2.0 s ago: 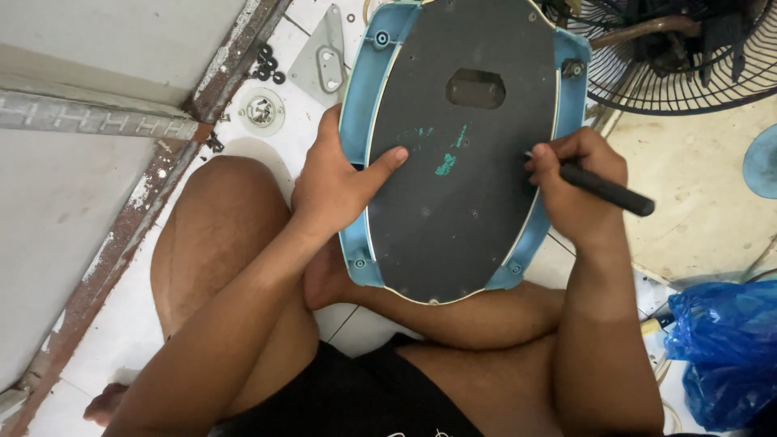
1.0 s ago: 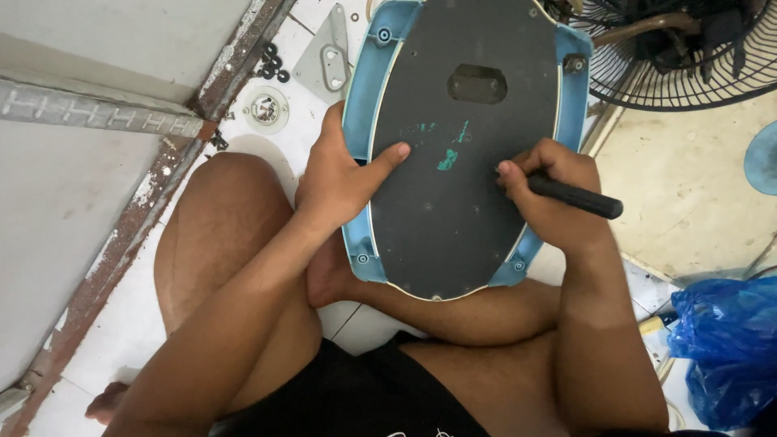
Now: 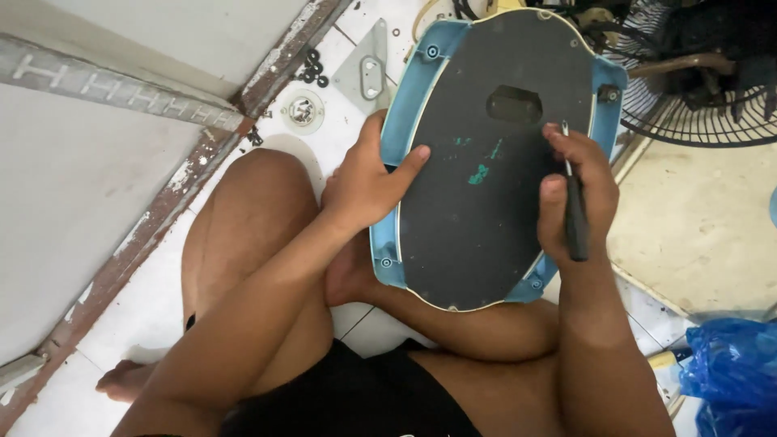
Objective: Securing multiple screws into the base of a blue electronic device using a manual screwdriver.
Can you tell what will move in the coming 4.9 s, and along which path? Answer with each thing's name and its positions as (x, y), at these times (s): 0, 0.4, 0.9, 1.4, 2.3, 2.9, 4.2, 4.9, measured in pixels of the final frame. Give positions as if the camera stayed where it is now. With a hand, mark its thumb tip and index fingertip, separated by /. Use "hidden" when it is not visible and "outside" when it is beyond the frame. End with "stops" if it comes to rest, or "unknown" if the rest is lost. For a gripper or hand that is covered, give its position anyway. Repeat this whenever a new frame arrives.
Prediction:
blue fan base with dark gray bottom plate: (494, 157) (496, 156) (496, 158) (494, 161) (465, 155) (464, 154) (465, 157) (474, 147)
black-handled screwdriver: (573, 198) (557, 186) (434, 250) (425, 255) (402, 264) (401, 262) (402, 263) (459, 233)
left hand: (427, 149)/(389, 117) (425, 149)/(391, 114) (405, 138)/(402, 117) (262, 115)/(265, 103) (298, 120)/(291, 105) (295, 111)/(290, 97) (299, 106)/(298, 103) (305, 99)/(300, 95)
right hand: (553, 180)/(554, 139) (539, 155)/(577, 117) (413, 220)/(404, 190) (405, 223)/(393, 196) (377, 235)/(365, 216) (379, 235)/(365, 216) (379, 237)/(364, 218) (431, 226)/(403, 195)

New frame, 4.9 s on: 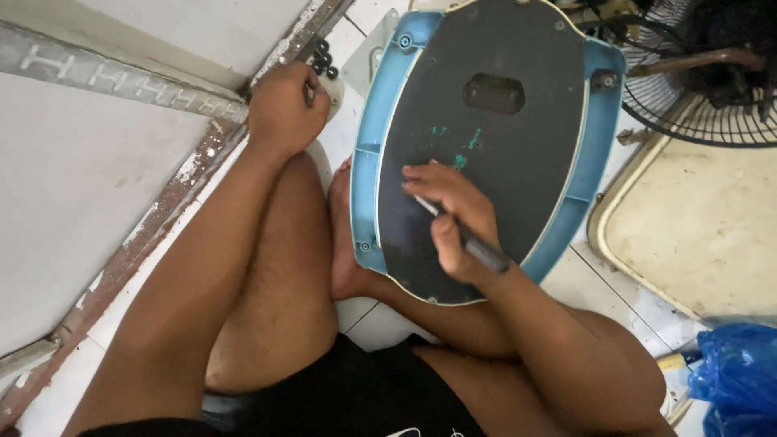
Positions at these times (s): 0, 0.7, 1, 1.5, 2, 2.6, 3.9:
black-handled screwdriver: (461, 234) (510, 202) (512, 211) (515, 212) (516, 207) (504, 212) (498, 213)
small silver screw: hidden (433, 192) (434, 201) (437, 200) (439, 207) (438, 213) (438, 220)
left hand: (317, 97)/(313, 93) (425, 193)/(434, 189) (427, 196)/(435, 194) (429, 201)/(435, 198) (430, 208)/(437, 193) (433, 211)/(449, 202) (431, 216)/(447, 201)
right hand: (432, 226)/(407, 194) (529, 177)/(463, 178) (521, 180)/(467, 207) (509, 178)/(467, 207) (497, 178)/(480, 199) (471, 184)/(469, 195) (461, 192)/(463, 196)

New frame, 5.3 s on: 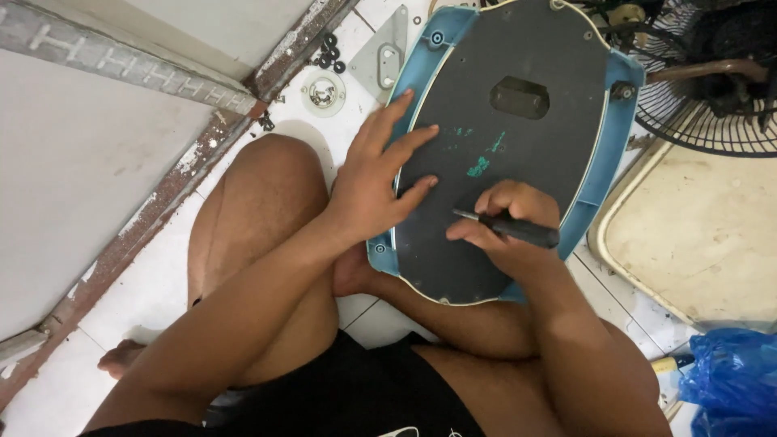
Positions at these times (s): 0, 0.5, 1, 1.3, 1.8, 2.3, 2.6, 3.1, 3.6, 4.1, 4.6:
left hand: (432, 178)/(439, 129) (454, 228)/(459, 203) (447, 227)/(452, 205) stops
right hand: (444, 226)/(485, 218) (455, 251)/(492, 212) (486, 219)/(533, 177) (473, 248)/(495, 233) (508, 255)/(495, 219) (536, 245)/(516, 208) (511, 229)/(533, 215) (494, 245)/(515, 226) (510, 242)/(516, 200) (533, 240)/(519, 200) (516, 235)/(508, 217)

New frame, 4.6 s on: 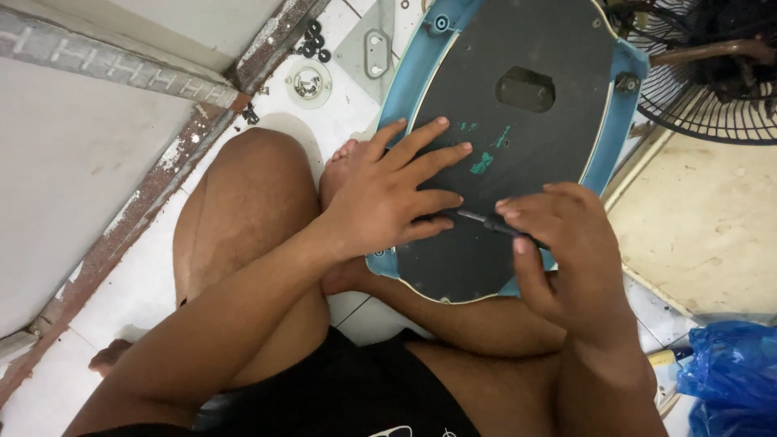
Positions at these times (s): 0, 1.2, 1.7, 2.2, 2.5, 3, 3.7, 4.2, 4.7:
black-handled screwdriver: (512, 228) (502, 231) (509, 223) (506, 233) (497, 241) (500, 239) (506, 230) (645, 210) (671, 159)
right hand: (518, 238)/(511, 219) (484, 232)/(500, 218) (502, 220)/(521, 213) (483, 246)/(504, 220) (472, 260)/(489, 226) (491, 255)/(491, 234) (487, 217)/(518, 228) (755, 169)/(688, 184) (646, 149)/(650, 140)

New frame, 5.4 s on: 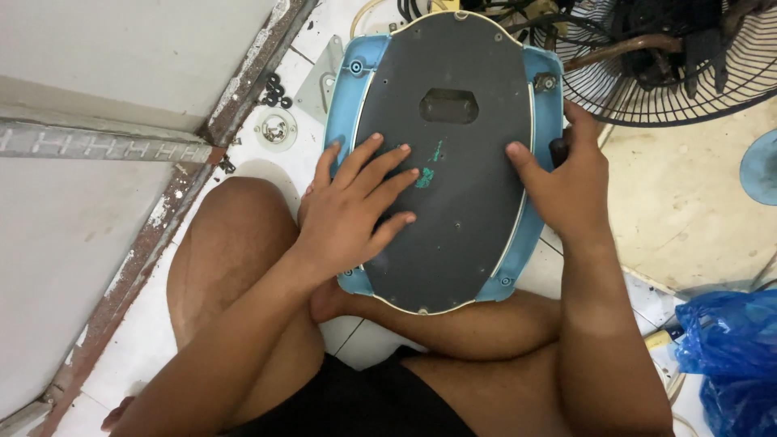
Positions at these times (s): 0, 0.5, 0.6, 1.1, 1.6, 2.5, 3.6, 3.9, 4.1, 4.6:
blue fan base with dark gray bottom plate: (441, 160) (440, 162) (439, 162) (433, 161) (431, 156) (427, 157) (425, 160) (423, 159) (426, 158) (430, 158)
black-handled screwdriver: (559, 148) (562, 149) (564, 149) (555, 148) (554, 142) (551, 142) (557, 143) (619, 135) (640, 132) (612, 130)
small silver screw: hidden hidden hidden hidden hidden hidden (376, 88) (418, 108) (424, 107) (505, 106)
left hand: (411, 218)/(412, 174) (430, 154)/(419, 85) (427, 155)/(419, 83) (427, 153)/(421, 80) (283, 152)/(286, 137) (257, 137)/(253, 136) (374, 97)/(370, 92) (418, 117)/(417, 103) (424, 117)/(425, 101) (497, 113)/(502, 103)
right hand: (515, 152)/(564, 104) (505, 155)/(563, 102) (506, 153)/(562, 103) (502, 151)/(555, 104) (503, 153)/(545, 102) (498, 152)/(544, 104) (533, 130)/(546, 105) (614, 117)/(613, 93) (736, 132)/(675, 105) (718, 137)/(639, 121)

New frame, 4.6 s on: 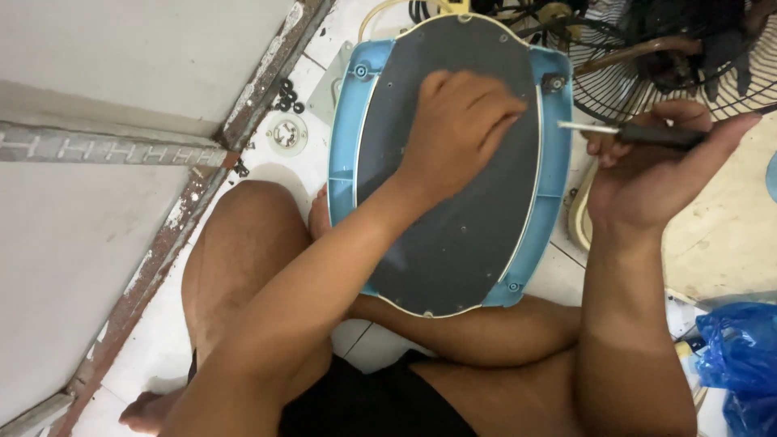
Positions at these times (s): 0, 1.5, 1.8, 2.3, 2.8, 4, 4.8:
blue fan base with dark gray bottom plate: (444, 164) (464, 172) (457, 168) (447, 175) (450, 181) (455, 179) (457, 179)
black-handled screwdriver: (637, 134) (606, 135) (589, 132) (590, 120) (592, 119) (592, 121) (627, 103)
small silver screw: (522, 110) (557, 84) (543, 90) (529, 108) (531, 113) (542, 109) (541, 113)
left hand: (514, 117)/(518, 107) (546, 99)/(561, 57) (534, 102)/(549, 68) (523, 114)/(538, 98) (526, 118)/(533, 111) (530, 115)/(536, 112) (533, 119)/(540, 111)
right hand: (755, 142)/(667, 123) (593, 127)/(584, 122) (558, 144)/(579, 130) (559, 144)/(577, 127) (561, 139)/(580, 121) (563, 138)/(579, 123) (582, 128)/(611, 100)

